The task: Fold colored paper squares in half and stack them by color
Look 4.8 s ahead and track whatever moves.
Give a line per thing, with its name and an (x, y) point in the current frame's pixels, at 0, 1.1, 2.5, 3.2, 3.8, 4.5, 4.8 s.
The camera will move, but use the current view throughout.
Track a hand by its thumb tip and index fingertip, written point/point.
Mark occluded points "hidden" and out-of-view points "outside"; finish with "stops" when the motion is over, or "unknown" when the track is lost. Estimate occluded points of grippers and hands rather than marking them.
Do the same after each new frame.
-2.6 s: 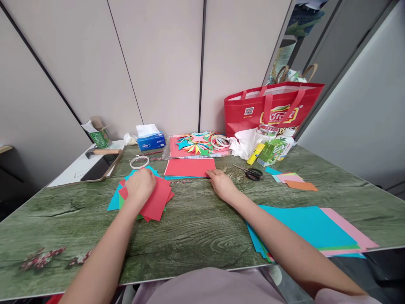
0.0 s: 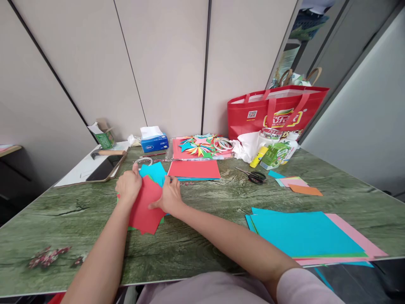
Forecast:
stack of red, green and blue paper: (145, 200) (169, 164) (132, 248) (125, 249) stops
red paper sheet: (194, 169) (194, 169) (194, 169) (194, 169) (193, 169) (192, 155) (185, 151)
left hand: (137, 165)/(133, 177) (155, 166)/(158, 158) (165, 147)/(161, 134) (163, 160)/(166, 164) (171, 169)/(172, 168) (177, 167)/(173, 159) (196, 178)/(177, 146)
right hand: (150, 208)/(164, 178) (177, 169)/(188, 157) (139, 235)/(139, 224) (174, 192)/(166, 192) (206, 175)/(203, 173) (215, 168)/(209, 165) (208, 172)/(200, 163)

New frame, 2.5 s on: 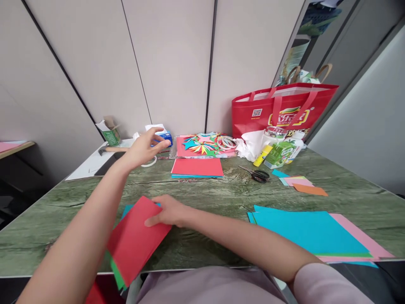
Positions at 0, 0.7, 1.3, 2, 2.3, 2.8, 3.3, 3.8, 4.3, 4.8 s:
red paper sheet: (197, 166) (197, 166) (196, 166) (196, 151) (189, 147) (201, 177) (195, 169) (196, 174) (197, 176) (197, 177)
left hand: (170, 144)/(165, 131) (167, 157)/(170, 160) (174, 166)/(176, 165) (180, 163)/(177, 156) (198, 174)/(181, 142) (206, 184)/(202, 162) (197, 167)/(194, 161) (196, 169)/(193, 164) stops
right hand: (144, 226)/(144, 216) (177, 187)/(169, 187) (209, 173)/(206, 171) (218, 165)/(212, 163) (211, 169)/(203, 160) (206, 181)/(196, 156) (202, 170)/(204, 164) (204, 176)/(204, 173) stops

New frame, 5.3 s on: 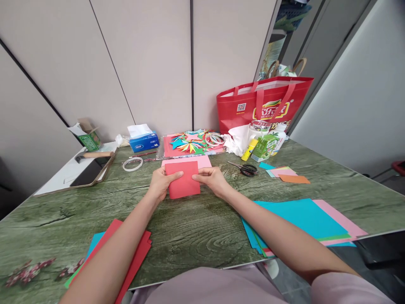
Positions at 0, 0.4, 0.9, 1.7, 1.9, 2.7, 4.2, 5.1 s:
left hand: (184, 173)/(181, 167) (184, 173)/(181, 167) (185, 173)/(181, 167) (188, 178)/(186, 174) (186, 177)/(183, 173) (184, 175)/(181, 171) (180, 171)/(171, 175) (178, 168)/(178, 173)
right hand: (193, 177)/(192, 175) (194, 175)/(193, 173) (196, 171)/(195, 171) (199, 167)/(198, 169) (197, 169)/(196, 170) (194, 182)/(196, 178) (196, 177)/(200, 179) (195, 179)/(200, 179)

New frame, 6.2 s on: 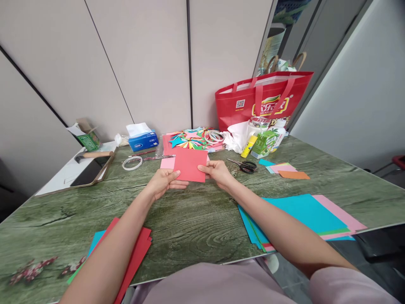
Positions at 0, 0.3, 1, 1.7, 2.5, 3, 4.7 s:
red paper sheet: (190, 165) (190, 163) (188, 176) (188, 168) (192, 164) (179, 165) (136, 181)
pink paper sheet: (168, 163) (168, 163) (168, 163) (168, 163) (168, 163) (168, 163) (189, 136)
left hand: (183, 173)/(186, 175) (180, 167)/(184, 169) (183, 178)/(191, 175) (173, 173)/(183, 169) (172, 170)/(177, 167) (162, 160)/(164, 162) (125, 166)/(123, 167)
right hand: (198, 169)/(201, 169) (198, 167)/(199, 169) (193, 177)/(189, 177) (204, 166)/(201, 168) (207, 156)/(207, 157) (199, 163)/(195, 165) (213, 151)/(212, 151)

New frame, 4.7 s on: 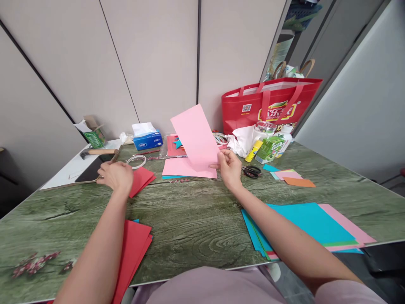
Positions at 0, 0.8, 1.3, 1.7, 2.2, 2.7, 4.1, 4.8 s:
pink paper sheet: (196, 138) (193, 170) (198, 170) (193, 172) stops
left hand: (130, 165)/(128, 165) (182, 174)/(191, 166) (184, 178)/(191, 159) (187, 174)/(187, 164) (186, 171)/(185, 163) (186, 171)/(183, 164) (188, 176)/(187, 167) (191, 181)/(189, 174)
right hand: (219, 154)/(218, 153) (205, 161)/(202, 167) (204, 168)/(207, 154) (201, 169)/(203, 164) (202, 168)/(202, 166) (202, 168)/(201, 167) (200, 172)/(201, 171) (200, 172)/(201, 172)

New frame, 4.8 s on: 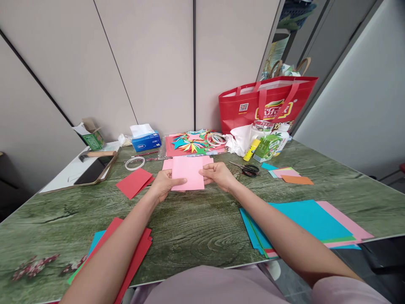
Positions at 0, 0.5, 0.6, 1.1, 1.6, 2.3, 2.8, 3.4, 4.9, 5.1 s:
left hand: (189, 181)/(187, 174) (188, 179)/(184, 172) (187, 180)/(184, 172) (187, 179)/(184, 171) (188, 176)/(185, 166) (185, 173)/(183, 167) (186, 174)/(185, 169) (185, 174)/(184, 171) (183, 177)/(183, 179) (183, 176)/(183, 179)

